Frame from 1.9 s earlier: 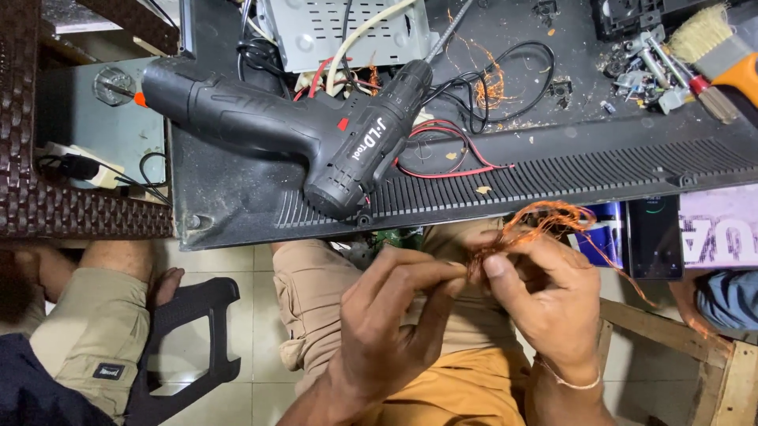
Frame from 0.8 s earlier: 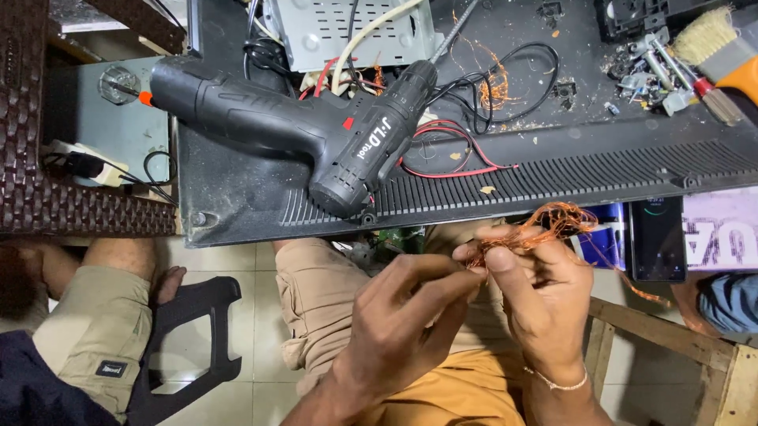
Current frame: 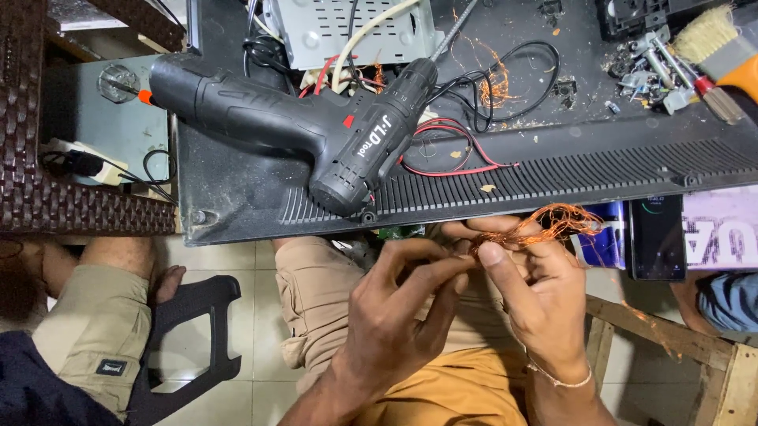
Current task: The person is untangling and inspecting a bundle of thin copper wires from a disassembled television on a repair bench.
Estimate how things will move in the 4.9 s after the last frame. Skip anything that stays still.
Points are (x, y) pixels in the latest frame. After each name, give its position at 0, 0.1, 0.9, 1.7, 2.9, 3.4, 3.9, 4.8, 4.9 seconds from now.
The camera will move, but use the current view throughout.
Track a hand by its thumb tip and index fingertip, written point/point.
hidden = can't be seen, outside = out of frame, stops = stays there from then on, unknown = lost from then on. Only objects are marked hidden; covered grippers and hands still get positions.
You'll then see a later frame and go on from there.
tangled copper wire bundle: (523, 235) (523, 236) (518, 240) (514, 240) (514, 241) (514, 243) (507, 243) (512, 247) (511, 251)
left hand: (457, 273)/(467, 257) (452, 268)/(455, 252) (456, 269)/(451, 261) (461, 272)/(460, 249) (449, 265)/(446, 258) (464, 282)/(460, 282) (425, 259)/(435, 262) (454, 267)/(445, 271) (455, 269)/(433, 268)
right hand: (485, 247)/(471, 228) (487, 247)/(473, 225) (484, 254)/(475, 233) (475, 260)/(473, 242) (477, 249)/(496, 277) (479, 244)/(488, 227) (465, 255)/(471, 240) (473, 250)/(486, 231) (471, 250)/(483, 234)

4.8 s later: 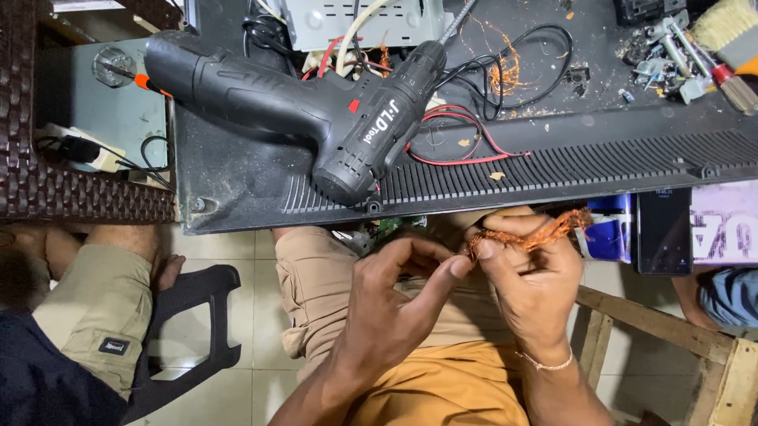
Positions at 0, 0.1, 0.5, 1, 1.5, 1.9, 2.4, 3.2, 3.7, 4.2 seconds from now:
tangled copper wire bundle: (521, 240) (520, 244) (515, 248) (505, 249) (508, 245) (504, 248) (508, 235) (517, 241) (512, 234) (504, 234)
left hand: (462, 260)/(452, 263) (463, 262)/(439, 260) (467, 266)/(461, 258) (444, 249)/(448, 253) (436, 247)/(442, 223) (433, 244)/(444, 236) (453, 256)/(454, 245) (454, 280)/(459, 279) (463, 287)/(463, 280) (473, 279)/(464, 269)
right hand: (481, 243)/(494, 223) (478, 242)/(490, 226) (475, 251)/(481, 236) (470, 260)/(482, 244) (473, 251)/(480, 240) (468, 258)/(472, 246) (471, 250)/(475, 237) (485, 258)/(489, 244) (493, 255)/(495, 237) (486, 248)/(485, 237)

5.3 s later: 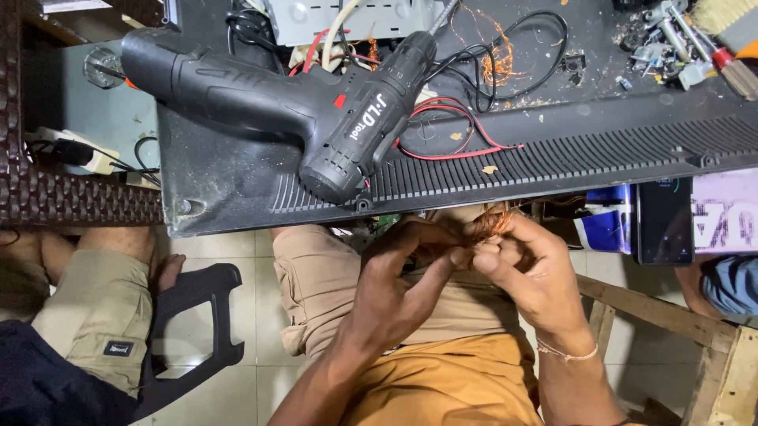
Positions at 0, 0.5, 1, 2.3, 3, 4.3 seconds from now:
tangled copper wire bundle: (487, 226) (492, 226) (509, 227) (495, 226) (492, 225) (509, 231)
left hand: (464, 248)/(463, 239) (467, 248)/(465, 234) (474, 250)/(475, 235) (457, 246)/(456, 243) (445, 240)/(449, 238) (476, 276)/(471, 266)
right hand: (468, 251)/(468, 229) (477, 253)/(489, 245) (482, 246)/(491, 228) (473, 248)/(477, 242) (466, 249)/(463, 229) (483, 253)/(476, 246)

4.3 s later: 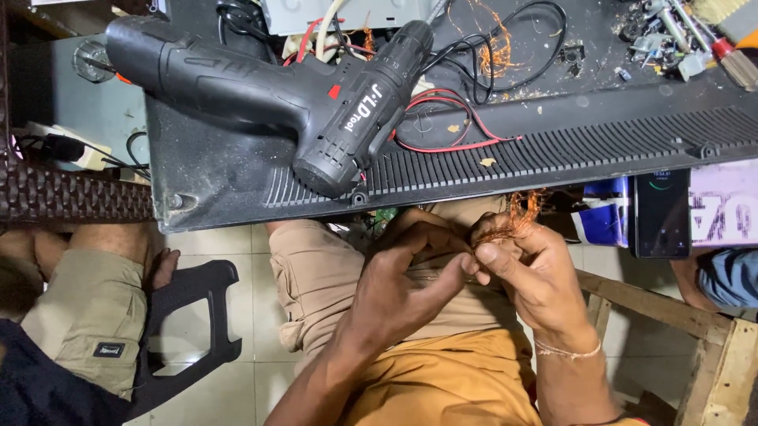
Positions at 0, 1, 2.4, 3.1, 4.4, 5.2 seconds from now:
tangled copper wire bundle: (506, 225) (492, 221) (489, 229) (508, 223) (535, 241) (535, 241)
left hand: (473, 271)/(468, 261) (446, 244)/(448, 229) (469, 253)/(460, 229) (493, 257)/(488, 242) (520, 252)/(519, 254) (509, 262)/(516, 252)
right hand: (480, 248)/(473, 241) (483, 242)/(477, 248) (468, 251)/(476, 242) (505, 235)/(508, 228) (541, 247)/(550, 229) (556, 245)/(564, 242)

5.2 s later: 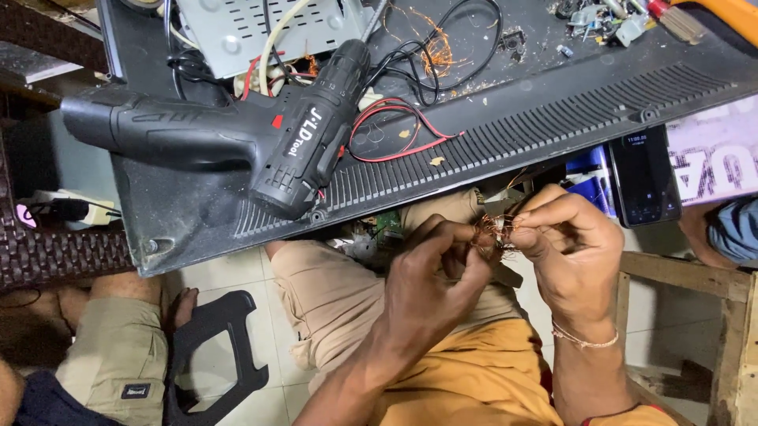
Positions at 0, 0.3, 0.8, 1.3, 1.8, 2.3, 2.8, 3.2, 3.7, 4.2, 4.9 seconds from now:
tangled copper wire bundle: (495, 231) (504, 228) (472, 228) (451, 230) (458, 229) (467, 252) (452, 246) (446, 239) (441, 227) (436, 228) (461, 231)
left hand: (473, 256)/(480, 245) (497, 278)/(502, 257) (477, 264)/(473, 258) (469, 247)/(460, 235) (460, 251)/(458, 245) (453, 244)/(451, 245) (451, 238)/(448, 240) (454, 243)/(445, 234) (431, 249)/(432, 233) (433, 245)/(437, 229) (453, 252)/(458, 233)
right hand: (514, 232)/(524, 228) (525, 218)/(527, 214) (523, 208)/(532, 174) (471, 248)/(479, 239) (476, 236)/(484, 231) (480, 231)/(471, 233) (464, 261)/(467, 253) (457, 265)/(461, 262) (449, 255)/(447, 255) (445, 256)/(457, 230) (467, 240)/(476, 234)

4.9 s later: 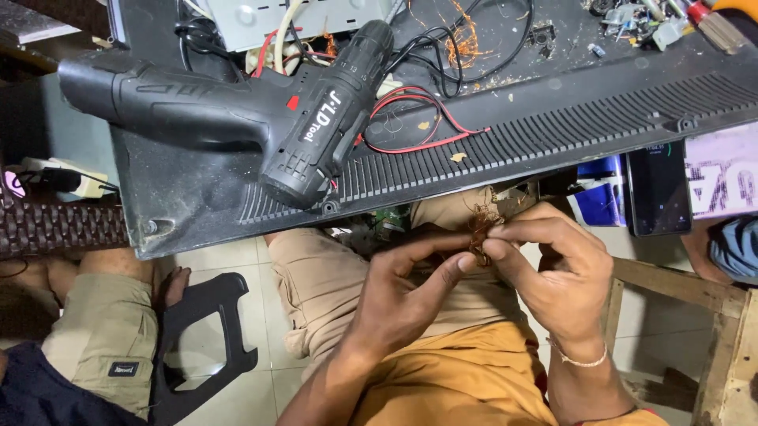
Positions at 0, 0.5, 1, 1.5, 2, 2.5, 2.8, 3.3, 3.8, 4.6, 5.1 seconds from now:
tangled copper wire bundle: (480, 233) (480, 225) (470, 217) (463, 216) (473, 223) (473, 226) (469, 227) (465, 229) (458, 230) (455, 237) (468, 244)
left hand: (470, 254)/(477, 234) (475, 261)/(476, 230) (466, 250)/(468, 221) (459, 243)/(470, 227) (463, 241)/(474, 219) (462, 242)/(457, 216) (456, 234)/(454, 220) (456, 220)/(455, 217) (440, 229)/(440, 218) (435, 228)/(442, 228) (457, 231)/(454, 233)
right hand: (486, 243)/(495, 236) (483, 236)/(491, 242) (480, 262)/(469, 224) (468, 247)/(476, 219) (491, 231)/(499, 221) (496, 230)/(498, 221) (490, 232)/(496, 224) (487, 228)/(490, 218) (479, 227)/(486, 214) (478, 235)/(483, 224) (490, 236)/(492, 228)

